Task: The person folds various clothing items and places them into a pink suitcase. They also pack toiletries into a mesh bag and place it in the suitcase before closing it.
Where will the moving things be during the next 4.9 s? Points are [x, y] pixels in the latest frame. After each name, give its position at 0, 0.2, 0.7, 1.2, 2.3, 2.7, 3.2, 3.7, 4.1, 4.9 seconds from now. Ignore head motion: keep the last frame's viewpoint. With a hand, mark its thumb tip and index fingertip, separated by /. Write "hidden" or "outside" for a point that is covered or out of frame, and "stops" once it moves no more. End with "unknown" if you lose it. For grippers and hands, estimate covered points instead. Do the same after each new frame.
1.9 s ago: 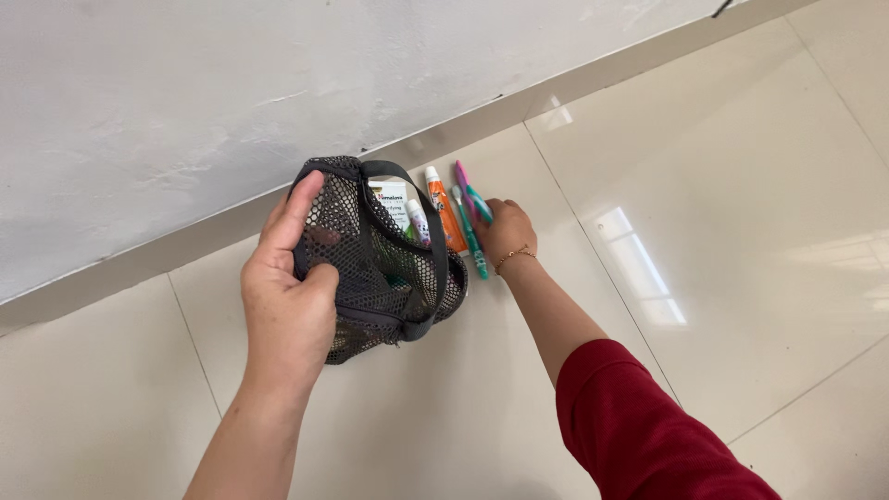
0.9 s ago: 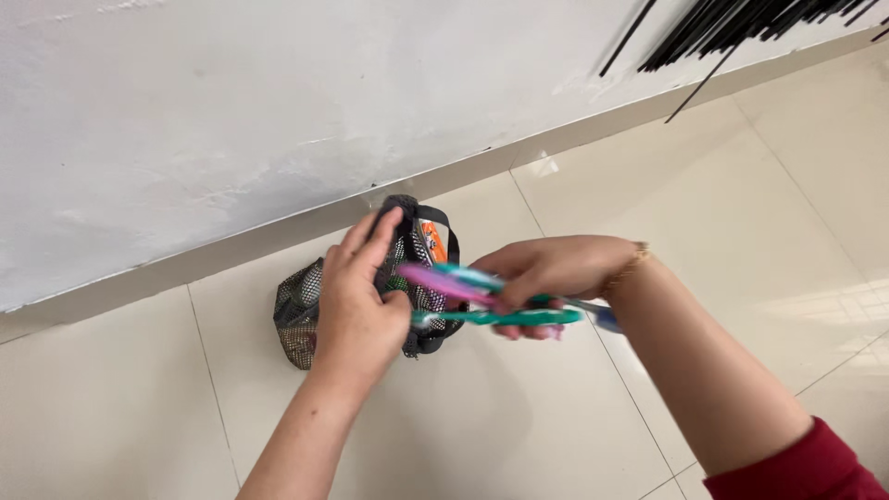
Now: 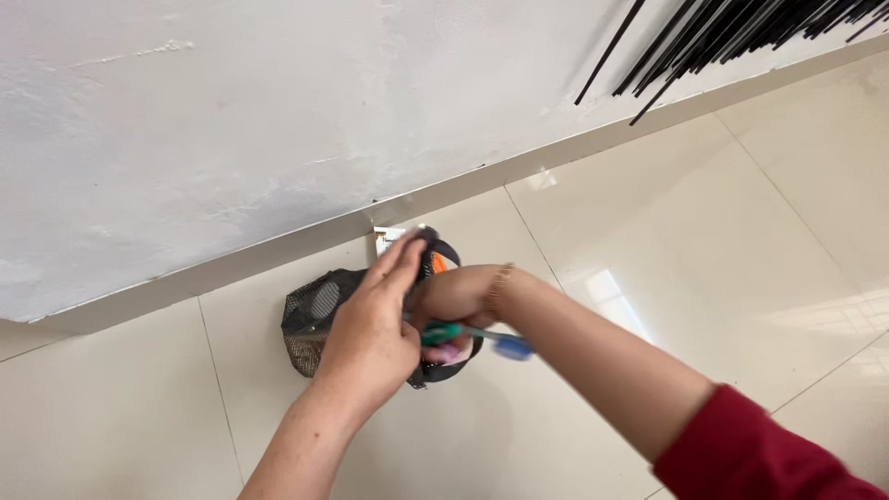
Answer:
dark gray mesh toiletry bag: [364, 317] [400, 315] [392, 276] [402, 285] [409, 299] [397, 309] [388, 329] [393, 334] [401, 317] [368, 329]
bunch of colorful toothbrushes: [451, 336] [403, 319] hidden hidden hidden hidden hidden hidden hidden hidden
orange tube with white cap: [438, 261] [438, 261] [438, 261] [495, 266] hidden hidden hidden hidden [388, 296] [388, 296]
white and green face wash tube: [417, 238] [417, 238] [417, 238] [417, 238] [492, 280] [734, 392] hidden [601, 491] [477, 477] [477, 477]
small white toothpaste tube: hidden hidden hidden hidden [493, 263] [604, 256] [492, 314] hidden hidden hidden
left hand: [394, 331]/[414, 244] [390, 319]/[398, 231] [363, 277]/[340, 197] [368, 281]/[348, 203] [396, 297]/[389, 220] [444, 309]/[445, 223] [423, 343]/[449, 248] [438, 351]/[473, 245] [357, 307]/[381, 230] [309, 284]/[353, 231]
right hand: [416, 314]/[414, 323] [368, 278]/[366, 298] [455, 262]/[454, 229] [491, 290]/[501, 279] [479, 300]/[487, 297] [574, 335]/[546, 312] [491, 360]/[472, 328] [431, 316]/[429, 318] [417, 273]/[415, 280] [438, 331]/[433, 325]

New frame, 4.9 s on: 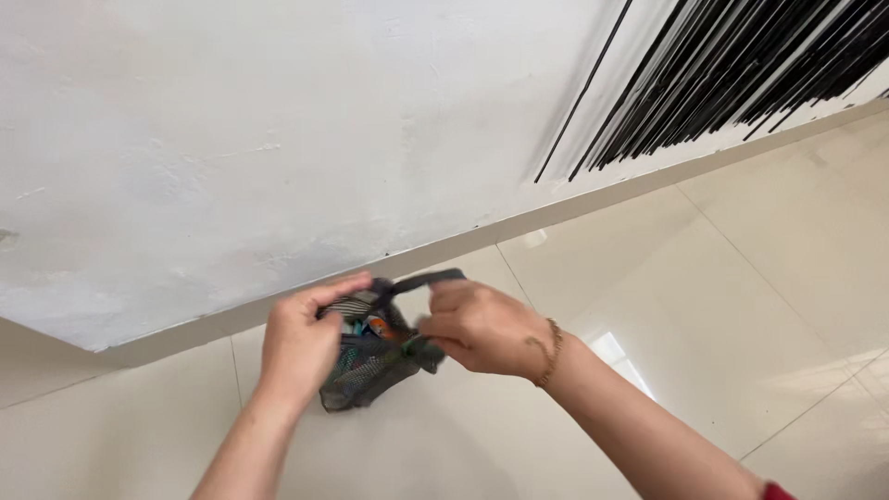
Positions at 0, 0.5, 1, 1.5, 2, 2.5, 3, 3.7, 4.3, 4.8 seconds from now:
dark gray mesh toiletry bag: [375, 347] [392, 364] [402, 357] [420, 347] [432, 345] [431, 353] [426, 351] [415, 342] [426, 358] [478, 455]
left hand: [330, 316]/[362, 275] [354, 330]/[367, 281] [342, 297]/[341, 295] [395, 305]/[383, 319] [406, 293]/[411, 295] [405, 293]/[408, 293] [392, 289]/[388, 289] [368, 274]/[361, 276] [402, 320]/[407, 323] [480, 308]/[485, 333]
right hand: [428, 344]/[424, 340] [445, 308]/[452, 315] [477, 325]/[468, 328] [424, 289]/[428, 303] [420, 306]/[416, 293] [426, 297]/[425, 293] [410, 282]/[422, 281] [426, 300]/[430, 293] [427, 322]/[429, 340] [498, 453]/[494, 404]

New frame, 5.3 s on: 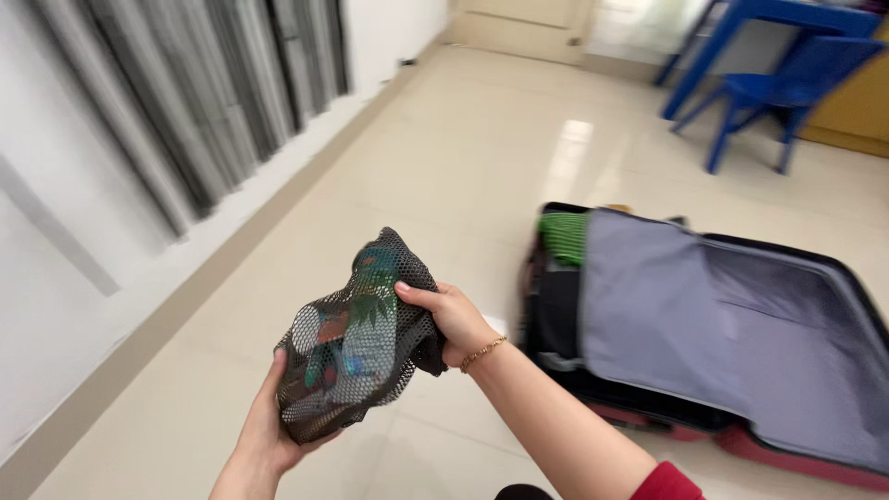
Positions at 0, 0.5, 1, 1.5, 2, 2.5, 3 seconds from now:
dark gray mesh toiletry bag: [358, 340] [645, 332] [635, 321] [640, 315] [650, 312] [642, 324] hidden
pink hard-shell suitcase: [702, 340] [702, 340] [702, 340] [702, 340] [659, 385] [684, 365] [651, 283]
left hand: [281, 351]/[317, 367] [580, 293]/[579, 301] [629, 278]/[607, 260] [669, 331]/[681, 291] [663, 343]/[676, 296] [671, 326]/[664, 297] [636, 190]/[632, 206]
right hand: [400, 283]/[389, 292] [724, 335]/[690, 327] [645, 351]/[631, 353] [665, 362]/[679, 338] outside outside [661, 411]/[739, 401]

